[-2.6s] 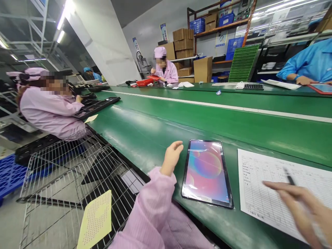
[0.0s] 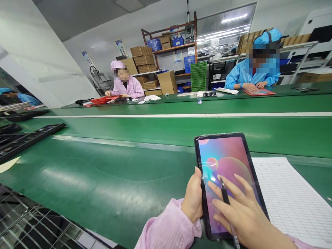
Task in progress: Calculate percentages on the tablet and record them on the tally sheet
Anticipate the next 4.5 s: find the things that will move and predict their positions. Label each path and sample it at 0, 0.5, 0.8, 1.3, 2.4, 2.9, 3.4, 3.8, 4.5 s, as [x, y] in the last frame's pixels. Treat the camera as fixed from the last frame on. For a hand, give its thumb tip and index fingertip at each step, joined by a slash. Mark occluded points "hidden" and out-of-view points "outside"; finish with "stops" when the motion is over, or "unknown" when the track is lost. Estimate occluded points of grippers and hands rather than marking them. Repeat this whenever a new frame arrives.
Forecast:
black tablet: [230, 185] [230, 185] [229, 185] [233, 186] [229, 185] [220, 176] [211, 170] [215, 172] [217, 170]
clear pen with black grip: [230, 214] [245, 211] [240, 210] [227, 213] [242, 210] [284, 212] [281, 197] [284, 206] [274, 204]
left hand: [199, 164]/[215, 169] [197, 166]/[218, 169] [194, 167]/[218, 168] [196, 169]/[218, 172] [195, 167]/[220, 165] [186, 156]/[207, 160] [181, 153]/[200, 153] [186, 155]/[201, 155] [182, 160]/[209, 157]
right hand: [218, 204]/[213, 203] [231, 194]/[228, 196] [225, 196]/[223, 198] [217, 206]/[211, 203] [226, 199]/[220, 196] [265, 192]/[255, 189] [256, 172]/[252, 169] [247, 175]/[242, 172] [249, 175]/[245, 172]

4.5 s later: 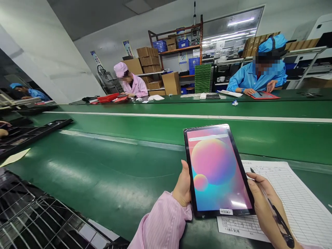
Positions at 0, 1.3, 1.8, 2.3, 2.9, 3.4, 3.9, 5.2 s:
black tablet: [216, 170] [220, 175] [219, 174] [216, 173] [220, 177] [217, 173] [219, 173] [216, 175]
clear pen with black grip: [272, 207] [266, 214] [267, 214] [236, 223] [265, 208] [217, 221] [233, 222] [233, 212]
left hand: [183, 159]/[209, 157] [185, 162]/[211, 162] [184, 162]/[207, 160] [180, 159]/[206, 156] [186, 162]/[214, 161] [186, 163]/[212, 159] [187, 162]/[213, 162] [187, 161]/[216, 171]
right hand: [248, 177]/[245, 175] [249, 188]/[242, 185] [249, 194]/[241, 190] [233, 228]/[222, 226] [244, 196]/[235, 194] [213, 227]/[209, 228] [223, 227]/[218, 227] [226, 218]/[222, 222]

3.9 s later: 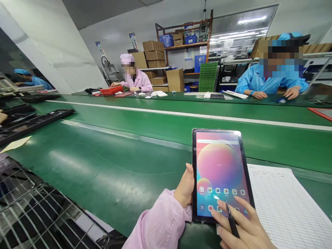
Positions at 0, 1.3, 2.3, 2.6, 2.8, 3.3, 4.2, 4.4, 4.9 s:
black tablet: [222, 176] [218, 178] [221, 177] [202, 159] [194, 152] [215, 168] [223, 178] [223, 178] [210, 163]
clear pen with black grip: [234, 227] [234, 217] [244, 218] [304, 217] [310, 214] [256, 232] [263, 223] [268, 222] [293, 222]
left hand: [189, 162]/[215, 163] [189, 161]/[219, 173] [190, 162]/[218, 168] [171, 154]/[198, 152] [162, 149]/[191, 147] [188, 161]/[213, 163] [193, 167]/[215, 167] [191, 167]/[214, 168] [182, 161]/[205, 158]
right hand: [223, 231]/[217, 230] [228, 223]/[222, 226] [233, 216]/[225, 217] [277, 186]/[272, 179] [285, 183]/[281, 175] [238, 212]/[233, 214] [246, 196]/[241, 194] [249, 199]/[243, 195] [270, 197]/[269, 189]

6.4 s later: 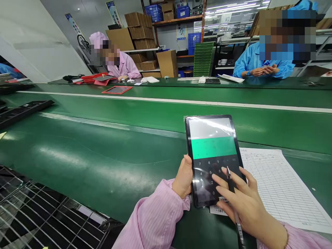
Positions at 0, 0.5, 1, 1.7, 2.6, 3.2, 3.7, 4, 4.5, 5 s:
black tablet: [214, 159] [215, 162] [227, 170] [231, 179] [203, 149] [202, 144] [201, 142] stops
clear pen with black grip: [236, 209] [258, 206] [243, 202] [277, 204] [289, 226] [280, 233] [272, 228] stops
left hand: [187, 154]/[210, 153] [185, 154]/[208, 152] [199, 163]/[221, 156] [197, 163]/[222, 163] [198, 148]/[195, 147] [197, 149]/[196, 146] [197, 149]/[194, 146] [197, 148]/[194, 146] [197, 149]/[193, 147] [197, 148]/[193, 148]
right hand: [219, 194]/[215, 191] [239, 187]/[235, 184] [226, 187]/[223, 181] [257, 192]/[251, 176] [246, 200]/[241, 203] [233, 200]/[246, 224] [232, 197]/[243, 221] [234, 198]/[244, 221] stops

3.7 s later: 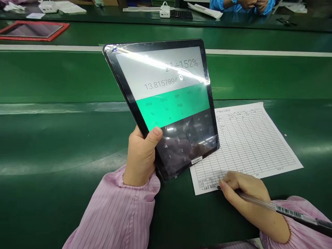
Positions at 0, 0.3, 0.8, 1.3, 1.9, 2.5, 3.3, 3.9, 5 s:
black tablet: [169, 109] [170, 109] [170, 108] [170, 108] [171, 108] [170, 109] [183, 128] [185, 126] [191, 129]
clear pen with black grip: [272, 206] [272, 207] [273, 205] [272, 206] [273, 206] [273, 207] [300, 199] [251, 184] [214, 202]
left hand: [161, 124]/[160, 119] [160, 123]/[160, 118] [160, 125]/[158, 121] [160, 123]/[158, 123] [159, 124]/[159, 119] [157, 125]/[158, 122] [141, 126]/[162, 129] [149, 129]/[172, 127] [144, 130]/[175, 124]
right hand: [220, 176]/[234, 199] [222, 176]/[234, 198] [224, 175]/[236, 198] [225, 175]/[236, 198] [227, 174]/[239, 197] [228, 176]/[241, 197] [267, 145]/[256, 141] [225, 143]/[225, 149] [188, 171]/[185, 171]

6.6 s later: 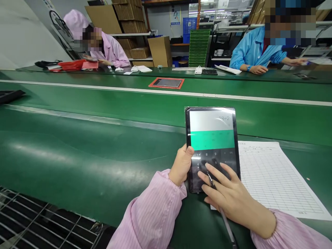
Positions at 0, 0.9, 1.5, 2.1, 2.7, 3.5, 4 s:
clear pen with black grip: [222, 212] [222, 189] [297, 220] [303, 236] [299, 238] stops
left hand: [192, 144]/[203, 144] [189, 145]/[205, 142] [190, 144]/[202, 145] [190, 144]/[203, 145] [188, 143]/[199, 138] [189, 143]/[200, 140] [189, 144]/[200, 140]
right hand: [209, 192]/[206, 190] [205, 162]/[204, 159] [258, 192]/[238, 186] [242, 201]/[251, 216] [242, 197]/[252, 220] [243, 195]/[255, 221] [244, 197]/[255, 220]

